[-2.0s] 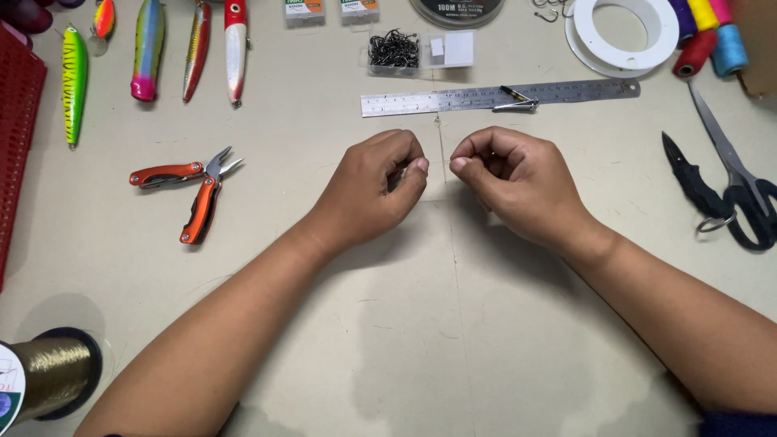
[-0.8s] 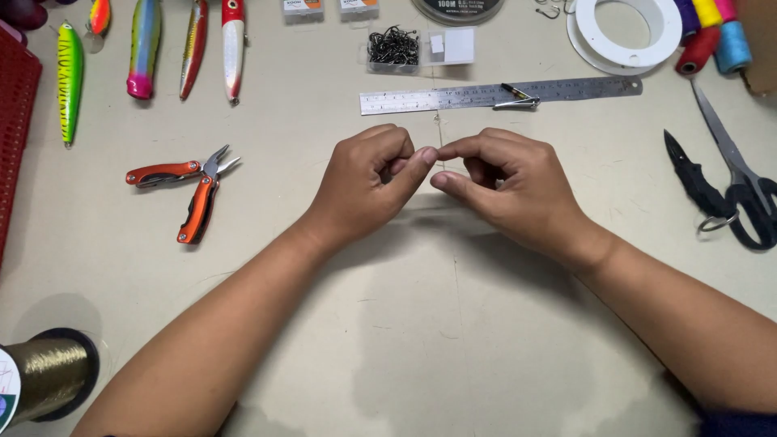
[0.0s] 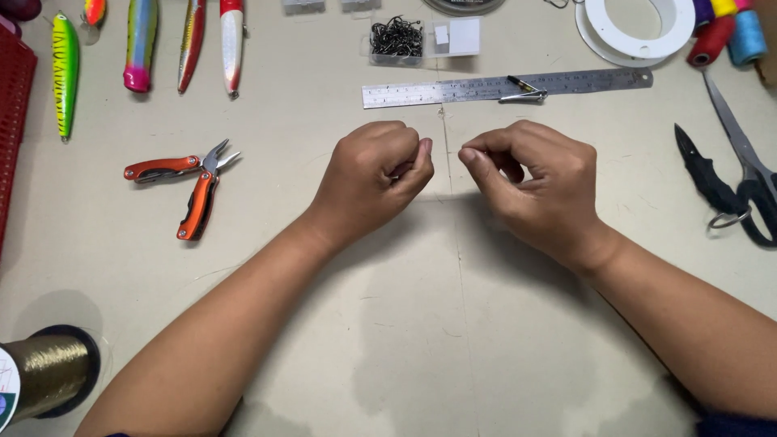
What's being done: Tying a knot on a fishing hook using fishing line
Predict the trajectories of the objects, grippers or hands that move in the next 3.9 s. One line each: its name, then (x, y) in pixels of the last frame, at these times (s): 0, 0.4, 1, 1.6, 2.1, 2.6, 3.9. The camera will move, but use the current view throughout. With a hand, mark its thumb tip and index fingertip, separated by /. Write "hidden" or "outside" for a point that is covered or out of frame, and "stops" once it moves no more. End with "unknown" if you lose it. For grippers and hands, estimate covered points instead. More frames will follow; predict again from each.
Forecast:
thin clear fishing line: (447, 151) (449, 149) (438, 154) (443, 157) (445, 132) (430, 119) (449, 104)
left hand: (425, 139)/(399, 177) (427, 140)/(405, 180) (420, 137)/(395, 176) (431, 157)/(404, 190) (421, 129)/(393, 157) (395, 99)/(416, 106) (401, 103)/(411, 98)
right hand: (471, 145)/(468, 146) (478, 138)/(475, 143) (463, 147)/(456, 146) (462, 146)/(456, 147) (484, 129)/(473, 114) (449, 139)/(442, 122) (508, 117)/(503, 122)

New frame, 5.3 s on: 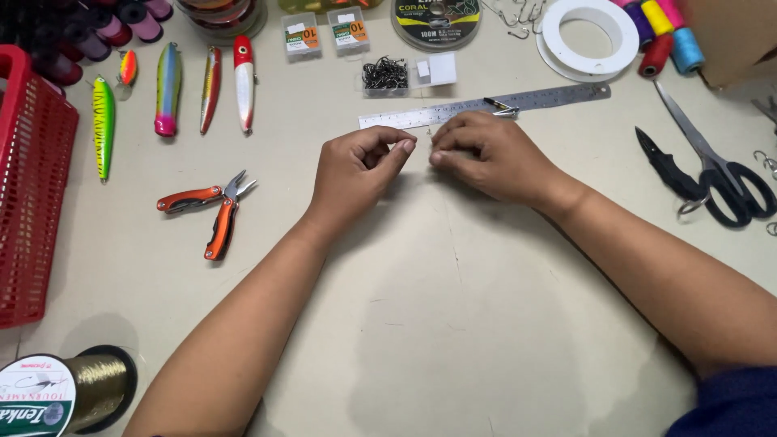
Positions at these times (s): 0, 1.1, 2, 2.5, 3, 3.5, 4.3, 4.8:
thin clear fishing line: (424, 148) (426, 127) (430, 156) (438, 167) (435, 166) (436, 160) (433, 162) (429, 164)
left hand: (406, 147)/(409, 143) (377, 133)/(382, 135) (416, 144)/(422, 143) (429, 171)/(434, 170) (427, 170)/(431, 172) (423, 163)/(427, 159) stops
right hand: (434, 159)/(432, 157) (470, 126)/(468, 123) (439, 170)/(437, 166) (441, 161)/(438, 158) (443, 162)/(436, 159) (448, 158)/(436, 148) (452, 157)/(440, 162) (435, 167)/(434, 165)

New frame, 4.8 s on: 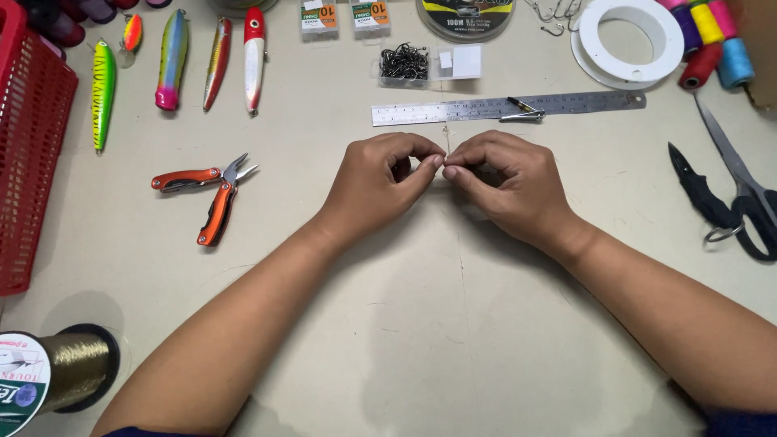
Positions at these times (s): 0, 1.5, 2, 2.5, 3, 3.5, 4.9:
left hand: (434, 160)/(441, 153) (438, 154)/(442, 149) (437, 156)/(442, 149) (446, 162)/(456, 147) (445, 162)/(450, 155) stops
right hand: (450, 167)/(448, 164) (458, 152)/(456, 146) (458, 155)/(451, 148) (465, 158)/(458, 155) (466, 157)/(457, 158) (466, 152)/(459, 147) (465, 149)/(456, 147)

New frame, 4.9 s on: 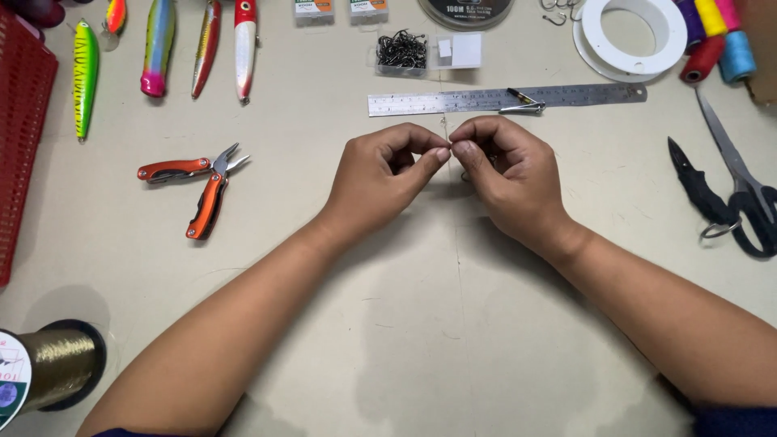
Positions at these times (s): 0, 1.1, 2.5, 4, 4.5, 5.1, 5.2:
thin clear fishing line: (450, 148) (443, 160) (437, 124) (424, 116) (443, 151) (444, 160) (442, 157)
left hand: (436, 154)/(444, 147) (431, 166)/(437, 160) (398, 118)/(399, 127) (381, 97)/(393, 111) (434, 139)/(442, 146) (437, 151)/(443, 168) (435, 149)/(442, 166)
right hand: (464, 141)/(455, 140) (450, 157)/(443, 152) (476, 128)/(474, 115) (470, 136)/(465, 130) (448, 160)/(440, 157) (462, 150)/(450, 156) (460, 152)/(450, 157)

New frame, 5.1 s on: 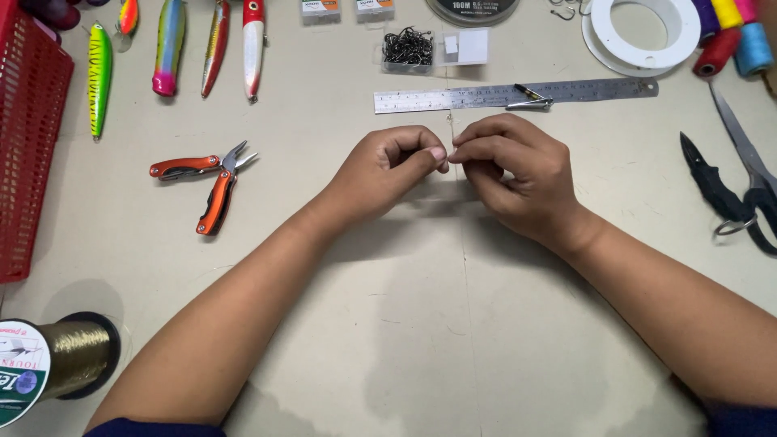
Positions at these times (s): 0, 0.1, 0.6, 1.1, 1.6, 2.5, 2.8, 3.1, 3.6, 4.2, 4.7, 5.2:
left hand: (440, 146)/(447, 164) (439, 144)/(446, 161) (437, 142)/(442, 159) (442, 145)/(449, 134) (440, 139)/(445, 138) (432, 142)/(436, 139) (432, 136)/(436, 134) (434, 137)/(438, 137) (439, 142)/(442, 142) (443, 145)/(443, 142) (448, 151)/(461, 144) (448, 153)/(453, 149)
right hand: (466, 146)/(454, 151) (464, 147)/(454, 152) (451, 154)/(446, 147) (463, 144)/(459, 143) (468, 139)/(465, 134) (469, 143)/(460, 131) (462, 144)/(457, 135) (458, 142)/(457, 136) (468, 138)/(461, 137) (461, 140)/(454, 135) (461, 148)/(458, 151) (469, 146)/(464, 142)

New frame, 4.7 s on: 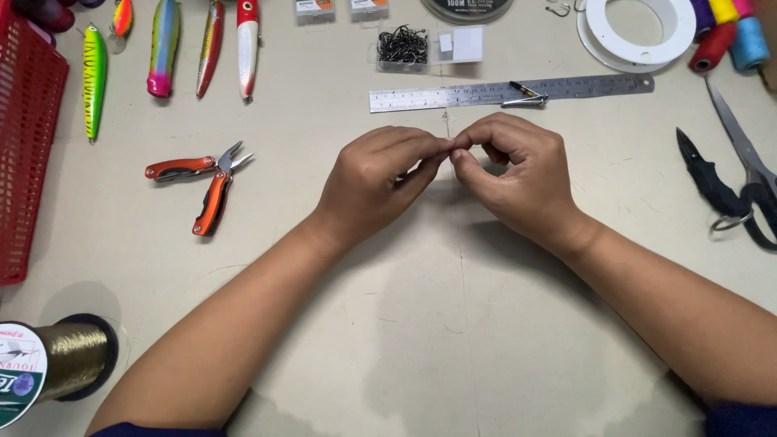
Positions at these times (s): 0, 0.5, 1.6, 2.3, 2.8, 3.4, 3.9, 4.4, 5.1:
small metal fishing hook: hidden hidden (444, 161) hidden hidden hidden hidden (394, 178) hidden
left hand: (443, 150)/(455, 142) (443, 152)/(448, 148) (437, 154)/(447, 157) (434, 153)/(440, 145) (437, 144)/(443, 137) (434, 154)/(440, 154) (431, 156)/(438, 153) (438, 148)/(450, 140) (439, 153)/(444, 153)

